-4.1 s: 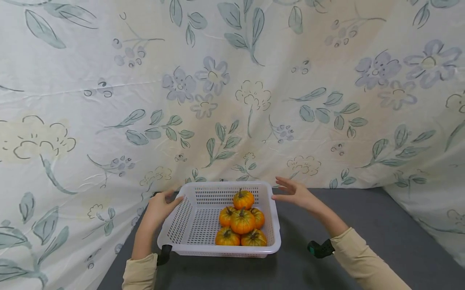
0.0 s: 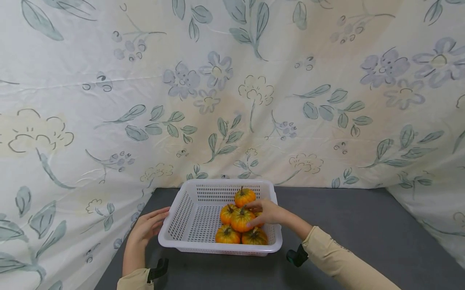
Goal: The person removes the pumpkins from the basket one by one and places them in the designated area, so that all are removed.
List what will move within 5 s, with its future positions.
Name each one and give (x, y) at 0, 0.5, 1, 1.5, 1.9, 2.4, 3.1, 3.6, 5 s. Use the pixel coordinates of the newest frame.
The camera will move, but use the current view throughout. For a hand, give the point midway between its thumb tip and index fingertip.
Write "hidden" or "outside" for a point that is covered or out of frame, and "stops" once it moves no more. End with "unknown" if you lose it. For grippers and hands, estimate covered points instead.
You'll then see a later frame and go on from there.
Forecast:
small orange pumpkin: (243, 220) (242, 220) (241, 220) (241, 219) (241, 219) (240, 219) (241, 212) (245, 202) (275, 186)
right hand: (246, 217) (246, 217) (245, 216) (245, 216) (243, 217) (243, 217) (246, 209) (251, 200) (282, 185)

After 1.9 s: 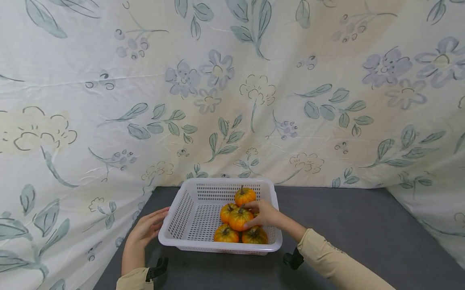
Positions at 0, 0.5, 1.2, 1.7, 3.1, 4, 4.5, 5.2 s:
small orange pumpkin: (241, 219) (240, 219) (241, 212) (245, 202) (275, 186) (292, 194) (294, 200) (295, 204)
right hand: (243, 217) (243, 217) (246, 209) (251, 200) (283, 185) (298, 195) (300, 201) (300, 205)

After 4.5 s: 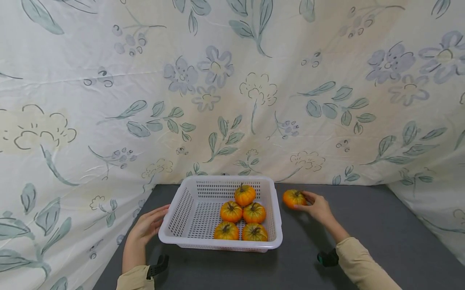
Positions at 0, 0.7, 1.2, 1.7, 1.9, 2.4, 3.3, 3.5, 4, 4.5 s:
right hand: (300, 199) (301, 203) (301, 202) (300, 195) (299, 191) (290, 182) (270, 174) unknown

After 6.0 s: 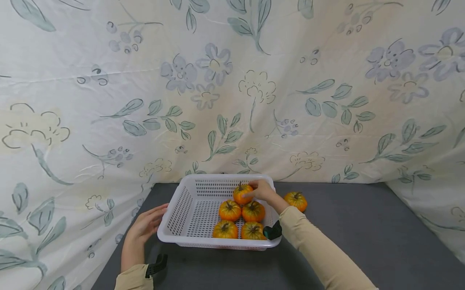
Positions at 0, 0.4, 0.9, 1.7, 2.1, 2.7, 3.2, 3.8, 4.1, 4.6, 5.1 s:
small orange pumpkin: (243, 194) (243, 195) (243, 195) (243, 194) (244, 191) (247, 186) (254, 182) (270, 178) (281, 178) (299, 181) (314, 188)
right hand: (248, 191) (247, 192) (248, 192) (248, 192) (249, 189) (252, 184) (261, 180) (278, 177) (289, 177) (309, 180) (323, 188)

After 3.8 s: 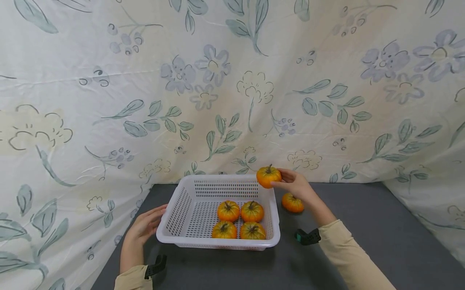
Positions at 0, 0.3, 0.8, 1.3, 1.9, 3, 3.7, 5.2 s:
small orange pumpkin: (269, 177) (279, 177) (297, 180) (311, 187) (315, 197) (316, 202) stops
right hand: (277, 176) (288, 176) (307, 179) (321, 187) (325, 198) (327, 194) (311, 179) (257, 182)

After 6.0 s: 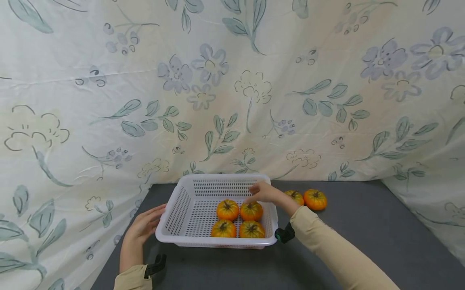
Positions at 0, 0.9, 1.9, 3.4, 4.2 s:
small orange pumpkin: (251, 212) (251, 212) (247, 211) (243, 210) (242, 200)
right hand: (248, 196) (249, 203) (249, 208) (247, 208) (246, 198)

